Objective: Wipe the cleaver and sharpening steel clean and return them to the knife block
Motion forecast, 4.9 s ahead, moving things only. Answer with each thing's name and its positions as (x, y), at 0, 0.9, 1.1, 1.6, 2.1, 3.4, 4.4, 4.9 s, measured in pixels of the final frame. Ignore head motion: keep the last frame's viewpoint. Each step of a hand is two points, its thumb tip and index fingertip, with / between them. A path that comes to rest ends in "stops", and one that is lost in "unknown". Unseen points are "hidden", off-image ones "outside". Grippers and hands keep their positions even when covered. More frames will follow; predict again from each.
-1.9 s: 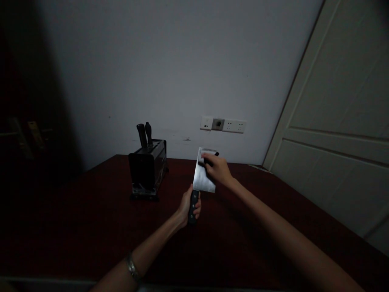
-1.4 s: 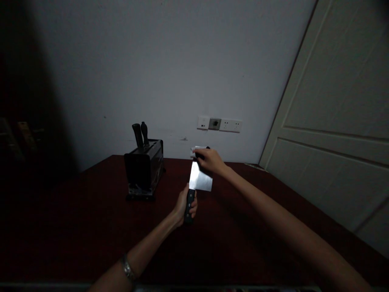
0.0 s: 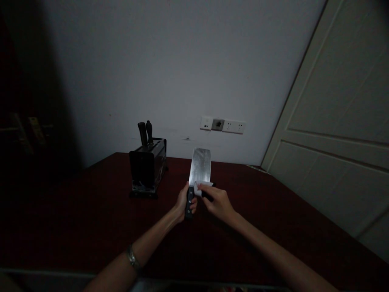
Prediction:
white and black cleaning cloth: (203, 189) (198, 185) (204, 157) (198, 184) (207, 151) (196, 185) (206, 185) (218, 191)
right hand: (205, 196)/(197, 187) (198, 192)/(191, 184) (203, 162)/(198, 155) (198, 189)/(190, 181) (207, 153)/(203, 147) (199, 192)/(190, 183) (208, 193)/(200, 184) (222, 196)/(213, 188)

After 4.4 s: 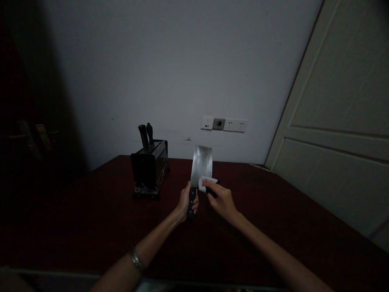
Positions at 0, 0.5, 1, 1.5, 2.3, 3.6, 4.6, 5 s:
steel cleaver with black handle: (199, 175) (198, 172) (202, 172) (203, 172) (206, 172) (215, 165) (212, 180) (213, 181)
white and black cleaning cloth: (207, 185) (220, 191) (218, 199) (228, 201) (228, 201) (207, 187) (211, 170) (213, 172)
left hand: (190, 180)/(196, 194) (188, 177)/(196, 189) (194, 179)/(200, 188) (204, 183)/(203, 188) (208, 189)/(207, 189) (204, 189)/(206, 189) (212, 170)/(209, 170) (214, 179)/(217, 166)
right hand: (210, 193)/(201, 184) (225, 196)/(215, 188) (217, 190)/(214, 193) (209, 179)/(204, 193) (210, 177)/(197, 185) (224, 168)/(223, 186) (219, 180)/(221, 197) (220, 180)/(222, 198)

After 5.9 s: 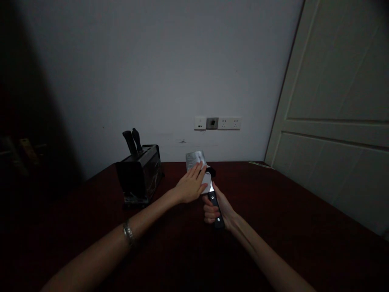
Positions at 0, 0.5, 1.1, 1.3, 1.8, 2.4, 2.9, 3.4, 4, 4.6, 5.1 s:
white and black cleaning cloth: (204, 178) (209, 176) (211, 174) (209, 177) (210, 176) (210, 176) (201, 164) (196, 159) (194, 159) (199, 168) (207, 174)
left hand: (207, 184)/(206, 167) (211, 181)/(209, 163) (213, 178)/(211, 162) (212, 183)/(212, 165) (211, 180)/(210, 162) (212, 182)/(211, 164) (205, 171)/(203, 156) (199, 163)/(198, 149) (197, 163)/(195, 150) (201, 172)/(200, 158) (208, 178)/(208, 162)

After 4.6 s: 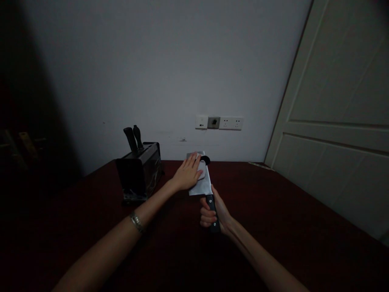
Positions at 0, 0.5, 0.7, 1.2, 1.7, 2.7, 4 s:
steel cleaver with black handle: (201, 186) (204, 184) (200, 186) (209, 180) (205, 183) (204, 184) (200, 184)
white and black cleaning cloth: (199, 167) (207, 174) (199, 161) (213, 178) (202, 172) (202, 173) hidden
left hand: (202, 172)/(200, 157) (208, 178)/(209, 161) (203, 165)/(202, 151) (213, 186)/(218, 170) (206, 177)/(202, 154) (203, 185)/(205, 167) unknown
right hand: (210, 187)/(210, 209) (212, 184)/(212, 207) (210, 186)/(210, 209) (217, 181)/(217, 202) (213, 183)/(214, 204) (213, 182)/(213, 204) (211, 185)/(211, 208)

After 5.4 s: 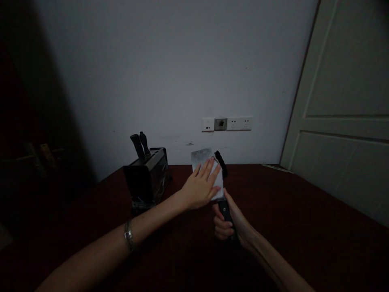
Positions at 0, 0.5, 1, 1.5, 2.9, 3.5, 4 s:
white and black cleaning cloth: (214, 174) (205, 166) (202, 164) (197, 178) (211, 177) stops
left hand: (219, 187)/(219, 166) (210, 174)/(210, 158) (205, 169)/(206, 159) (197, 158)/(199, 167) (213, 189)/(224, 192) (226, 192)/(224, 170) (223, 192)/(221, 168)
right hand: (223, 192)/(224, 218) (223, 190)/(224, 217) (222, 191)/(224, 218) (223, 191)/(224, 216) (227, 188)/(228, 211) stops

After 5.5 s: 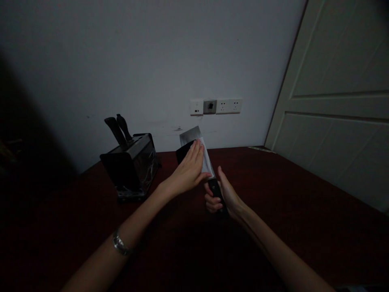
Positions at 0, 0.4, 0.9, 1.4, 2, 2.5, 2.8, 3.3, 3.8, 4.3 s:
white and black cleaning cloth: (194, 159) (195, 159) (196, 159) (190, 161) (207, 157) (204, 157) (204, 158) (200, 161) stops
left hand: (210, 174)/(208, 146) (209, 174)/(211, 146) (210, 172)/(212, 150) (213, 172)/(208, 169) (204, 175)/(220, 177) (210, 173)/(218, 160) (209, 176)/(219, 160) (205, 179)/(213, 161) (207, 178)/(217, 162) (207, 178)/(216, 164)

